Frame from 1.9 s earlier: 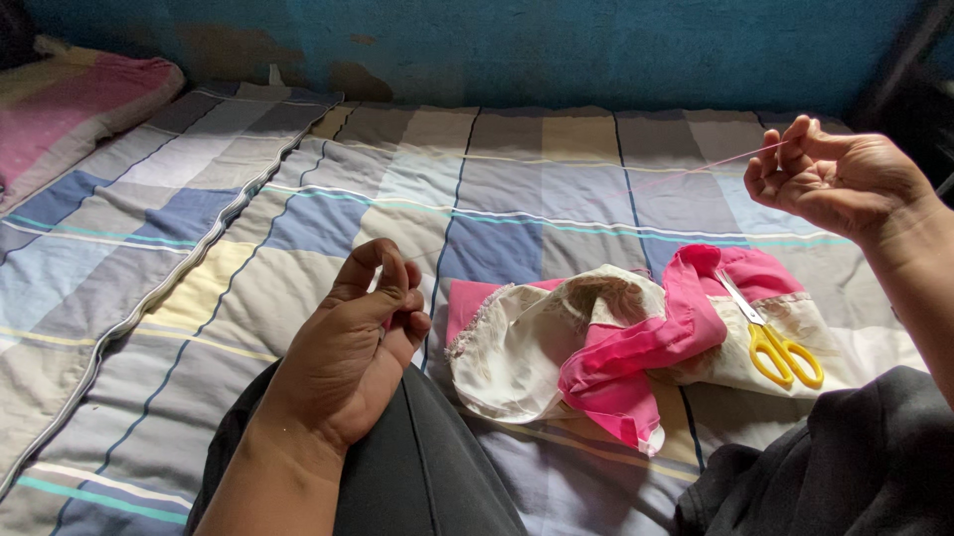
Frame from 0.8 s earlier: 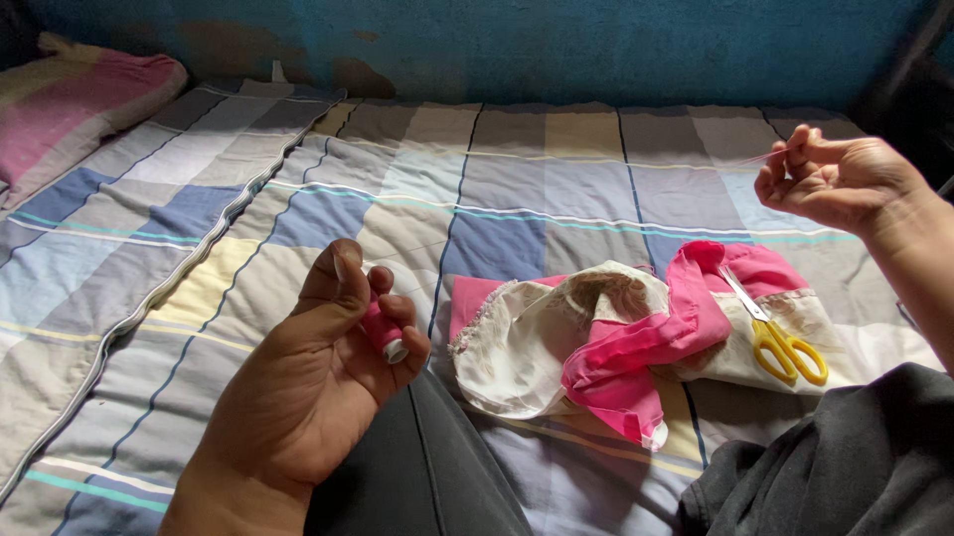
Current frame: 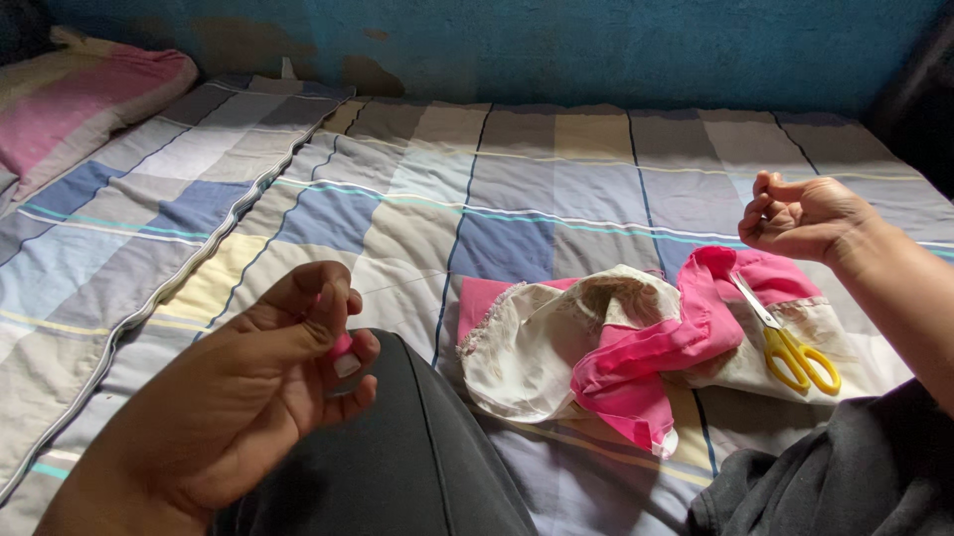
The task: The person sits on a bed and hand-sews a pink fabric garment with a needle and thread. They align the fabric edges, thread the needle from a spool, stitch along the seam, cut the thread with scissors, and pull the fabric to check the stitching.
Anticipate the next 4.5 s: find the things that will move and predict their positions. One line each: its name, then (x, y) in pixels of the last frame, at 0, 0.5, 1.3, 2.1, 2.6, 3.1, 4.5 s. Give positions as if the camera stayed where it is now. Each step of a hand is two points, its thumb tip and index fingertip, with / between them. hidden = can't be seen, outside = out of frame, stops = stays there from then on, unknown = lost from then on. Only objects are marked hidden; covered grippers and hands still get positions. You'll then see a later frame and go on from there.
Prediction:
pink thread spool: (340, 348) (331, 337) (320, 312) (384, 315) (504, 285) (514, 300) (493, 300)
yellow-handled scissors: (780, 335) (780, 335) (780, 335) (780, 335) (780, 335) (780, 335) (838, 287)
left hand: (327, 296)/(343, 288) (360, 309)/(366, 300) (344, 285)/(346, 277) (393, 261)/(393, 257) (519, 248)/(514, 244) (528, 257)/(523, 259) (482, 243)/(487, 249)
right hand: (741, 161)/(738, 159) (765, 150)/(764, 150) (788, 152)/(785, 152) (796, 166)/(789, 165) (766, 180)/(755, 184) (702, 210)/(724, 191) (888, 293)/(783, 322)

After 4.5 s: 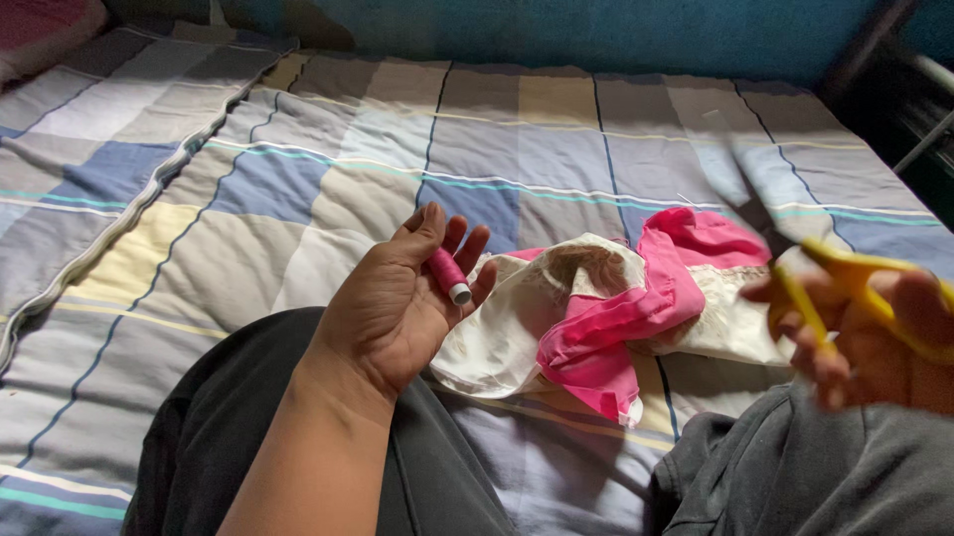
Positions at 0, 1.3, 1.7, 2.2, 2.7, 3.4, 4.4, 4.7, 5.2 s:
pink thread spool: (447, 274) (481, 260) (497, 260) hidden hidden hidden hidden hidden (600, 267)
yellow-handled scissors: (793, 253) (583, 333) (586, 328) (578, 310) (579, 295) (591, 280) (861, 280) (859, 282) (858, 288)
left hand: (433, 210)/(439, 216) (466, 217)/(469, 214) (472, 202)/(482, 209) (493, 204)/(500, 213) (512, 205)/(513, 213) (524, 204)/(521, 214) (574, 206)/(569, 212) (639, 204)/(634, 210) (597, 184)/(598, 198)
right hand: (852, 258)/(744, 289) (622, 374)/(582, 362) (638, 342)/(575, 362) (645, 334)/(563, 331) (642, 314)/(560, 327) (654, 306)/(571, 310) (837, 276)/(851, 284) (827, 305)/(848, 310) (734, 213)/(713, 194)

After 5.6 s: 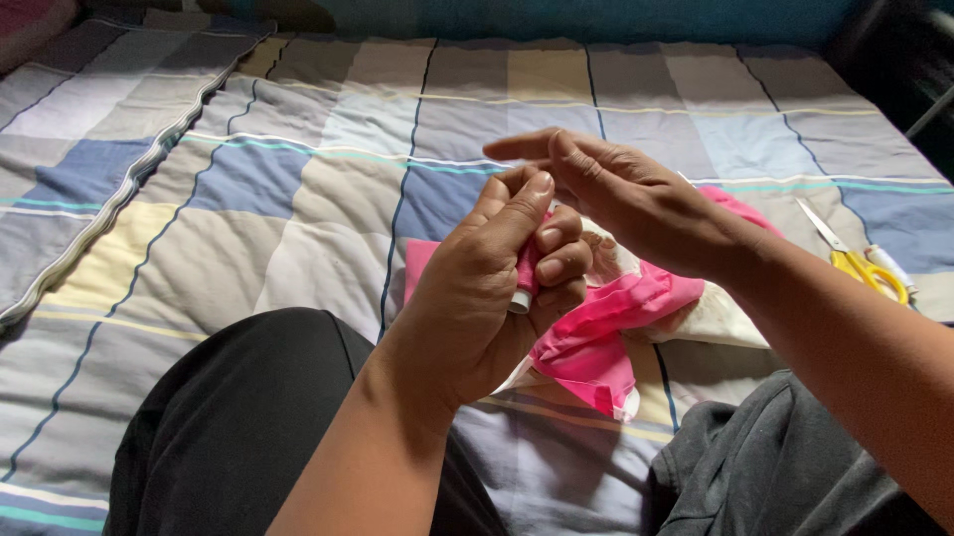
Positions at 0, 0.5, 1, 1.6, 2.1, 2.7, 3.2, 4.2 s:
pink thread spool: (525, 272) (519, 267) (499, 241) (843, 239) (825, 264) stops
left hand: (542, 176)/(559, 181) (538, 181)/(547, 193) (509, 179)/(511, 186) (925, 191)/(913, 206) (905, 218)/(889, 219) (865, 207)/(857, 195) (699, 150)/(677, 170) (598, 150)/(604, 159)
right hand: (565, 146)/(501, 162) (599, 231)/(586, 259) (664, 156)/(658, 192) (623, 220)/(615, 243) (646, 175)/(688, 203) (620, 198)/(653, 219) (651, 184)/(638, 192) (609, 180)/(587, 195)

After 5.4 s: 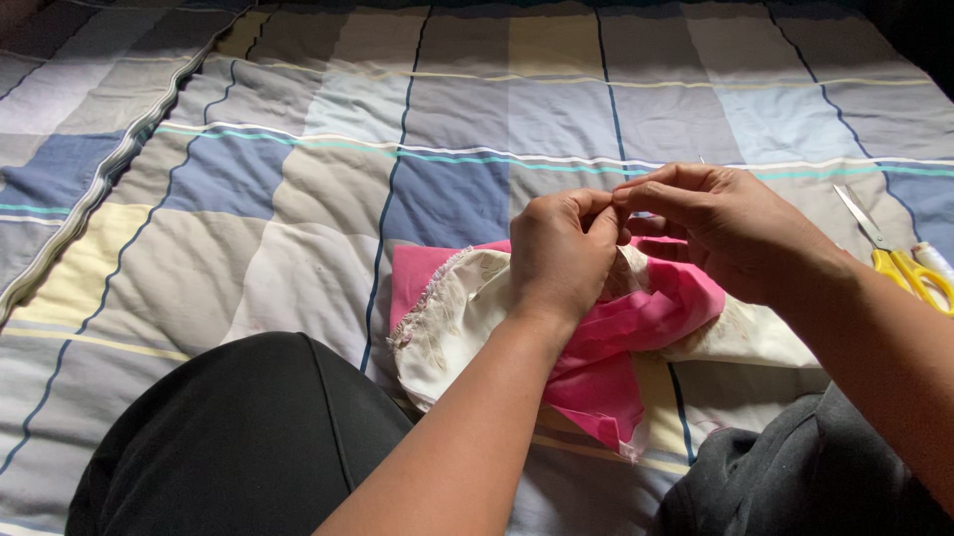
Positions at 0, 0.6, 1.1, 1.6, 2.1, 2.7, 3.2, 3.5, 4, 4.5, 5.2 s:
left hand: (615, 204)/(626, 204) (627, 177)/(636, 176) (630, 164)/(646, 177) (628, 158)/(643, 180) (634, 168)/(650, 176) (620, 142)/(641, 175) (608, 143)/(617, 152) (606, 139)/(616, 152) (629, 147)/(638, 163) (628, 161)/(636, 169) (618, 155)/(618, 172)
right hand: (639, 189)/(622, 196) (649, 160)/(623, 180) (651, 159)/(625, 176) (650, 158)/(623, 173) (652, 153)/(623, 177) (655, 144)/(617, 160) (643, 146)/(608, 156) (645, 142)/(620, 151) (653, 147)/(633, 154) (661, 151)/(636, 156) (707, 110)/(690, 110)

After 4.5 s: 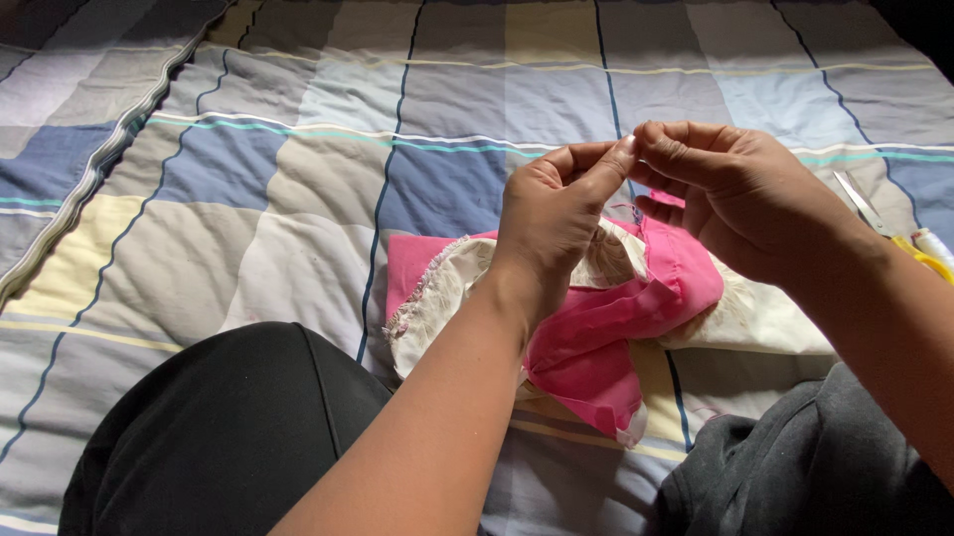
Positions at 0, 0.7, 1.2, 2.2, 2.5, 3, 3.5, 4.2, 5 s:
left hand: (624, 144)/(633, 153) (614, 137)/(614, 155) (627, 151)/(622, 166) (644, 153)/(636, 161) (642, 149)/(635, 162) (636, 151)/(632, 158) (621, 156)/(627, 167) (586, 142)/(585, 146) (586, 145)/(583, 149)
right hand: (658, 133)/(632, 140) (704, 90)/(688, 92) (639, 178)/(641, 148) (655, 144)/(650, 128) (647, 172)/(646, 155) (642, 190)/(678, 168) (635, 189)/(649, 179) (678, 148)/(706, 115) (680, 160)/(747, 110)

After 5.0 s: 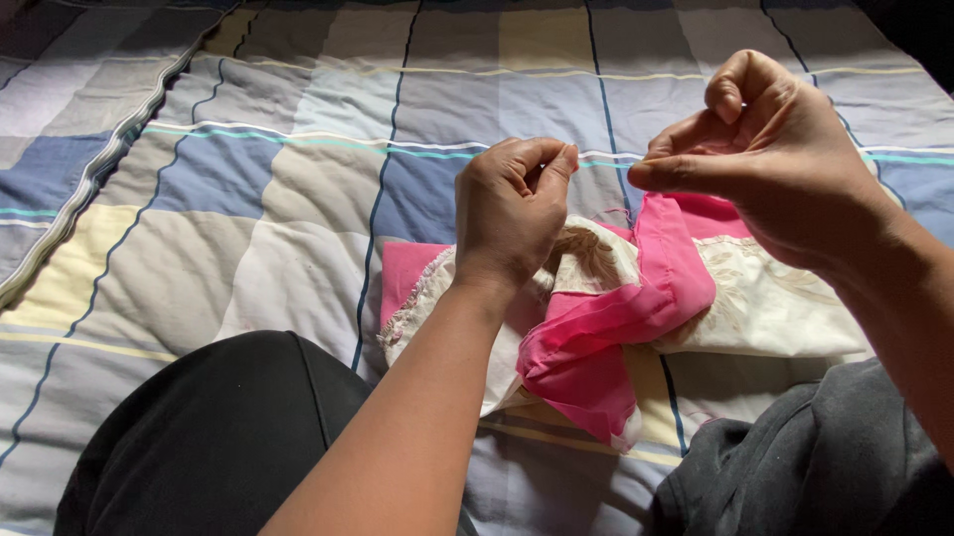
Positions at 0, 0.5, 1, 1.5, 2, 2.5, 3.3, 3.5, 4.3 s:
length of pink thread: hidden (651, 132) (726, 103) hidden hidden hidden hidden hidden hidden
sewing needle: hidden (637, 139) (506, 149) hidden hidden hidden hidden (599, 103) hidden
left hand: (575, 150)/(572, 154) (622, 155)/(630, 170) (492, 149)/(500, 154) (353, 161)/(359, 170) (192, 93)/(224, 128) (146, 81)/(115, 77) (576, 98)/(562, 110) (598, 131)/(581, 136) (580, 362)/(544, 343)
right hand: (668, 163)/(732, 114) (729, 82)/(756, 62) outside (898, 47)/(946, 36) (755, 130)/(774, 115) (735, 128)/(754, 119) (687, 100)/(664, 81) (629, 143)/(606, 134) (894, 8)/(888, 2)

